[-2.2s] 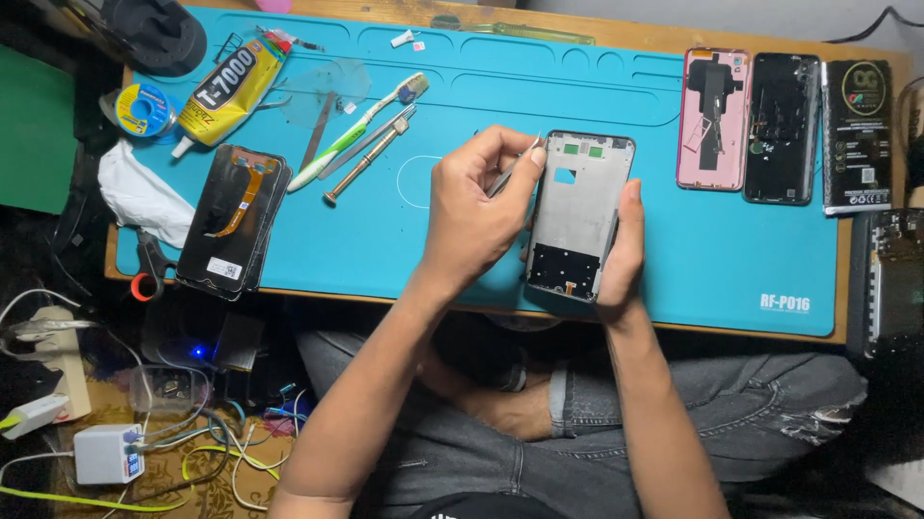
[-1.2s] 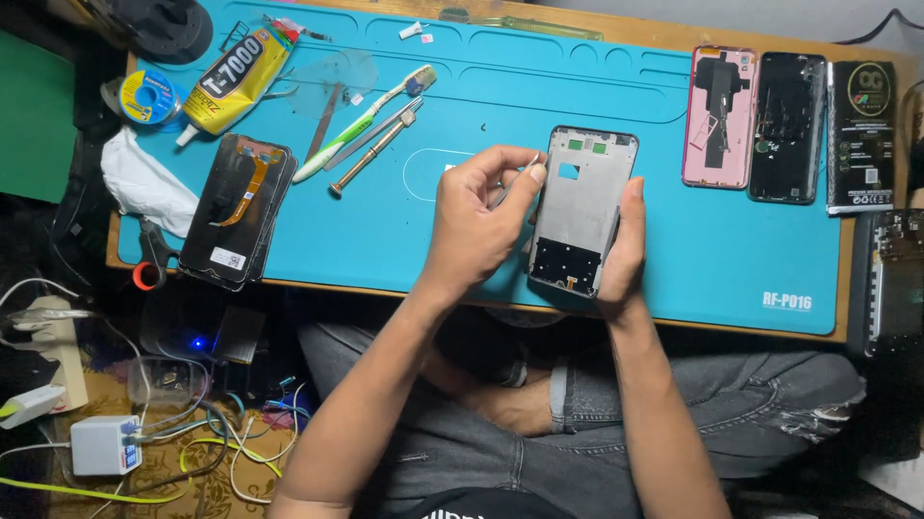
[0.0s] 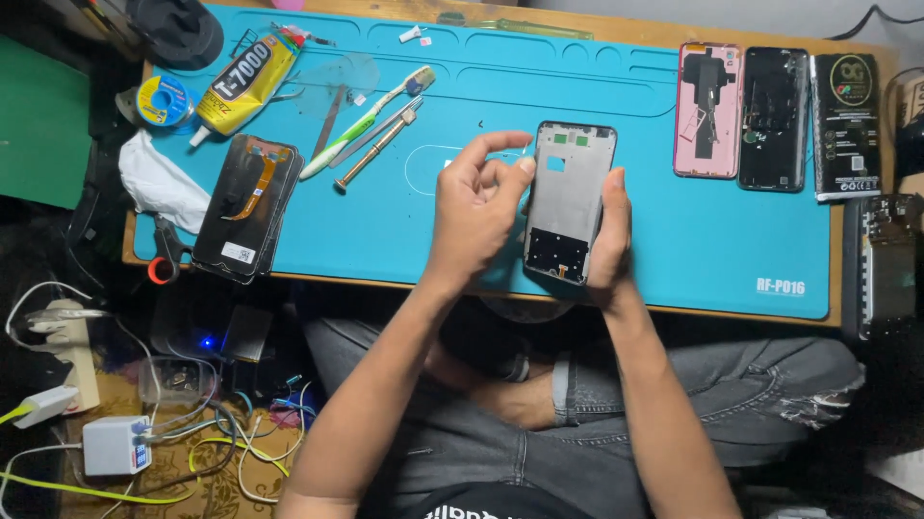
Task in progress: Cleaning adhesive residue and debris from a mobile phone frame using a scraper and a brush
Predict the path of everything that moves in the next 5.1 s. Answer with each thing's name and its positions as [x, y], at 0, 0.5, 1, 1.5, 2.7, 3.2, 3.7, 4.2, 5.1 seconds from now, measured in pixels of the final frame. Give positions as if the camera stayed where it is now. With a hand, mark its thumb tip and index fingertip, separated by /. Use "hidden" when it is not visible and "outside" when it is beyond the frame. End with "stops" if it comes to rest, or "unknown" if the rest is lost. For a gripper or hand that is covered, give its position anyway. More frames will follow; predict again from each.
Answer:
silver and black phone frame: [570, 202] [584, 197] [579, 216] [586, 220] [615, 222] [627, 184] [611, 165] [581, 156] [566, 170]
curved metal tweezers: [495, 186] [448, 199] [426, 218] [429, 229] [416, 204] [438, 179] [482, 170] [499, 173] [493, 165]
left hand: [525, 166]/[526, 142] [463, 176]/[468, 157] [438, 191]/[442, 186] [441, 202]/[448, 203] [429, 184]/[439, 174] [454, 158]/[463, 147] [505, 146]/[514, 142] [527, 152]/[535, 122] [512, 143]/[515, 112]
right hand: [621, 179]/[567, 172] [649, 170]/[548, 186] [641, 183]/[542, 203] [649, 192]/[558, 209] [688, 224]/[581, 176] [702, 168]/[596, 160] [681, 136]/[583, 146] [634, 126]/[577, 120] [610, 133]/[547, 159]

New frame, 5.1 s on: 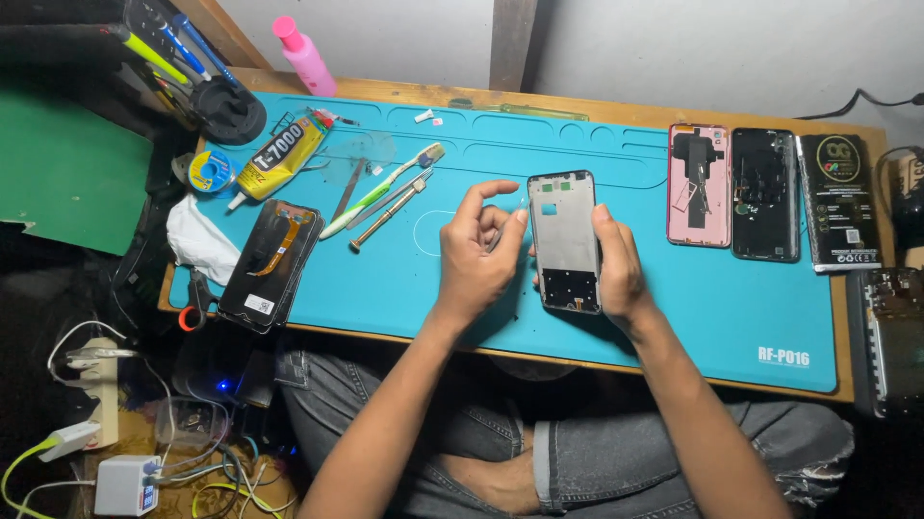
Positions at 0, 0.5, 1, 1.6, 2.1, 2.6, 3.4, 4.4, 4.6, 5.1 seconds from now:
silver and black phone frame: [564, 241] [566, 239] [564, 231] [573, 238] [584, 237] [593, 238] [582, 247] [587, 244] [583, 247] [580, 249]
curved metal tweezers: [498, 235] [498, 239] [500, 240] [499, 233] [509, 241] [511, 258] [502, 274] stops
left hand: [516, 217]/[518, 191] [516, 217]/[520, 196] [520, 219]/[521, 198] [527, 209]/[522, 213] [534, 222]/[529, 228] [539, 244]/[535, 248] [528, 265]/[526, 269] [526, 264]/[523, 270] [525, 256]/[522, 263] [528, 263]/[523, 268]
right hand: [602, 210]/[548, 232] [605, 209]/[544, 216] [590, 194]/[550, 194] [601, 210]/[555, 200] [629, 202]/[595, 193] [642, 202]/[612, 193] [618, 201]/[581, 204] [627, 217]/[584, 206] [623, 219]/[580, 210] [609, 204]/[581, 204]

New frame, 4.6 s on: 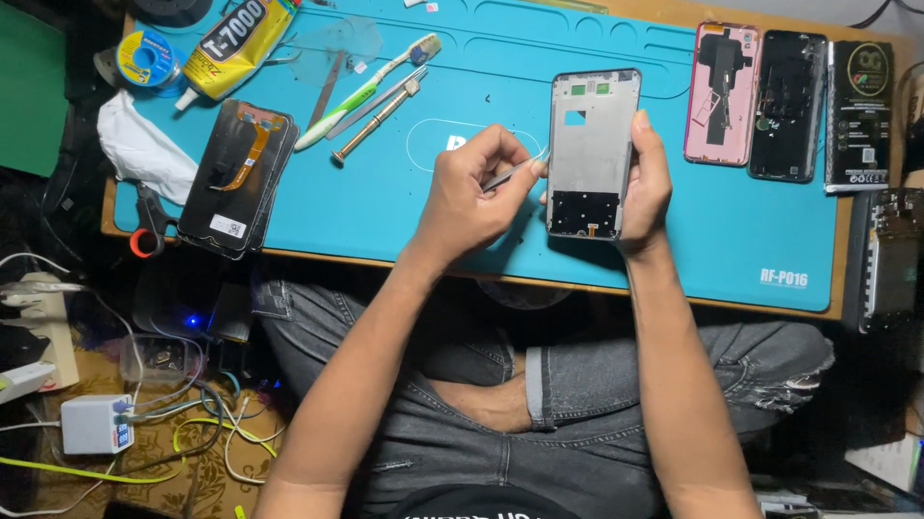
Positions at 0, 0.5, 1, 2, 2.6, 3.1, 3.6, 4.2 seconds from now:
right hand: [645, 120]/[592, 109] [643, 97]/[602, 99] [647, 118]/[597, 109] [642, 100]/[601, 101] [645, 120]/[594, 109] [646, 120]/[594, 111] [646, 120]/[593, 107] [643, 100]/[605, 101]

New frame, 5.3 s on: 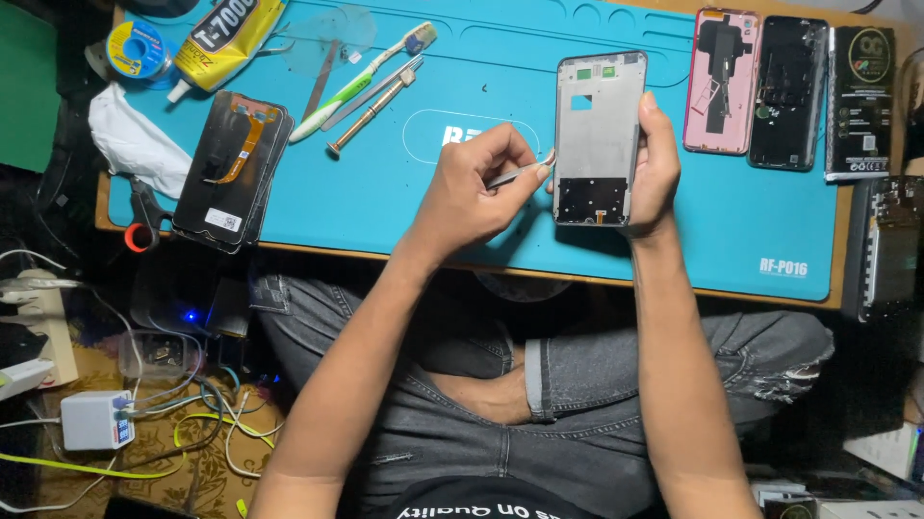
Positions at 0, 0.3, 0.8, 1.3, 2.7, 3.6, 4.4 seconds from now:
silver and black phone frame: [598, 140] [598, 140] [603, 138] [611, 136] [646, 122] [644, 139] [670, 141]
curved metal tweezers: [505, 177] [506, 176] [512, 180] [516, 182] [403, 139] [392, 155] [392, 155]
green and white toothbrush: [361, 81] [361, 81] [361, 81] [361, 81] [389, 61] [516, 106] [556, 189]
left hand: [538, 174]/[528, 181] [539, 173]/[529, 180] [544, 180]/[534, 184] [545, 184]/[532, 188] [397, 99]/[387, 92] [503, 122]/[516, 106] [543, 211]/[566, 182]
right hand: [650, 104]/[600, 96] [651, 104]/[594, 91] [656, 105]/[604, 90] [670, 104]/[608, 85] [721, 99]/[621, 97] [733, 112]/[638, 53] [778, 123]/[688, 79]

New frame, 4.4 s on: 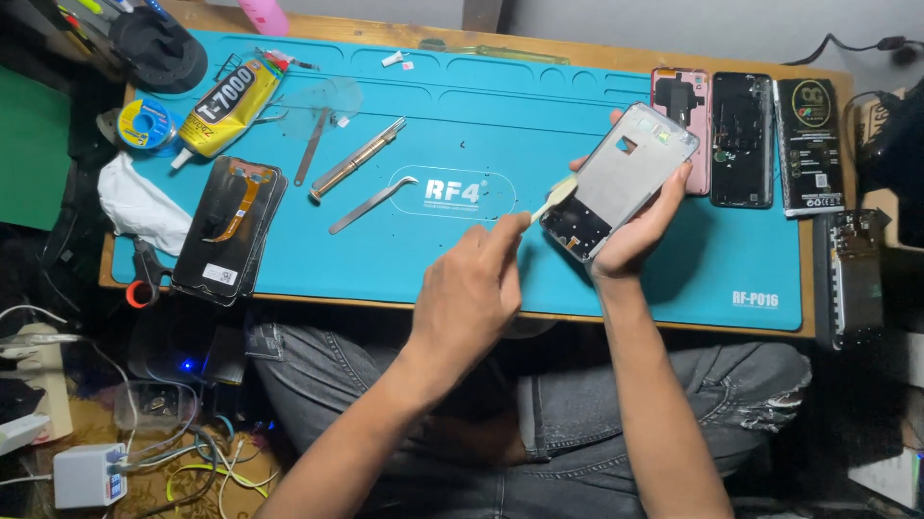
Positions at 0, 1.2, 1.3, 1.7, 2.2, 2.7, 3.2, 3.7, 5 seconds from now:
silver and black phone frame: [619, 182] [624, 180] [627, 178] [627, 178] [634, 176] [604, 190] [614, 188] [641, 177] [610, 187]
green and white toothbrush: [517, 228] [501, 267] [489, 253] [512, 263] [518, 256] [554, 178] [531, 241] [523, 258] [597, 186]
left hand: [509, 248]/[529, 221] [490, 290]/[503, 259] [486, 279]/[493, 241] [500, 291]/[516, 251] [505, 287]/[519, 248] [536, 205]/[557, 168] [507, 266]/[529, 233] [509, 280]/[520, 251] [575, 214]/[602, 183]
right hand: [707, 163]/[630, 127] [686, 180]/[659, 114] [696, 180]/[661, 114] [695, 183]/[662, 113] [700, 175]/[666, 111] [664, 160]/[638, 129] [678, 170]/[627, 120] [710, 176]/[674, 110] [685, 149]/[622, 133]

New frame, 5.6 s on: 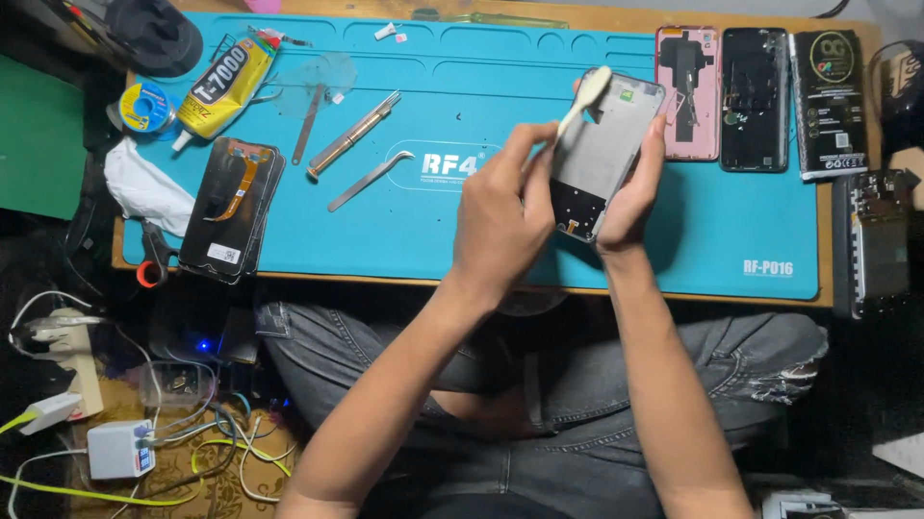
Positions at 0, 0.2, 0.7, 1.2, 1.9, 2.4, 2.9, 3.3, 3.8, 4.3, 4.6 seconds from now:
silver and black phone frame: [603, 156] [598, 147] [617, 150] [604, 152] [627, 149] [631, 151] [618, 148] [613, 150] [603, 183] [517, 231] [527, 221]
curved metal tweezers: [370, 179] [370, 179] [370, 179] [370, 179] [370, 179] [370, 179] [359, 172] [344, 153] [439, 168] [401, 151] [391, 159]
green and white toothbrush: [554, 138] [599, 189] [566, 260] [526, 184] [518, 252] [400, 163] [344, 155] stops
left hand: [539, 155]/[559, 134] [583, 202]/[608, 178] [557, 271]/[576, 251] [512, 206]/[530, 175] [505, 269]/[526, 244] [395, 173]/[400, 147] [390, 174]/[384, 160] [392, 160]/[393, 141] [509, 170]/[508, 160] [481, 162]/[482, 154] [434, 125]/[456, 129]
right hand: [660, 99]/[625, 72] [662, 128]/[594, 86] [685, 128]/[614, 69] [677, 107]/[637, 73] [705, 124]/[626, 100] [717, 121]/[631, 94] [695, 132]/[630, 71] [688, 131]/[627, 72] [670, 216]/[638, 134] [676, 205]/[536, 185] [579, 195]/[504, 196]

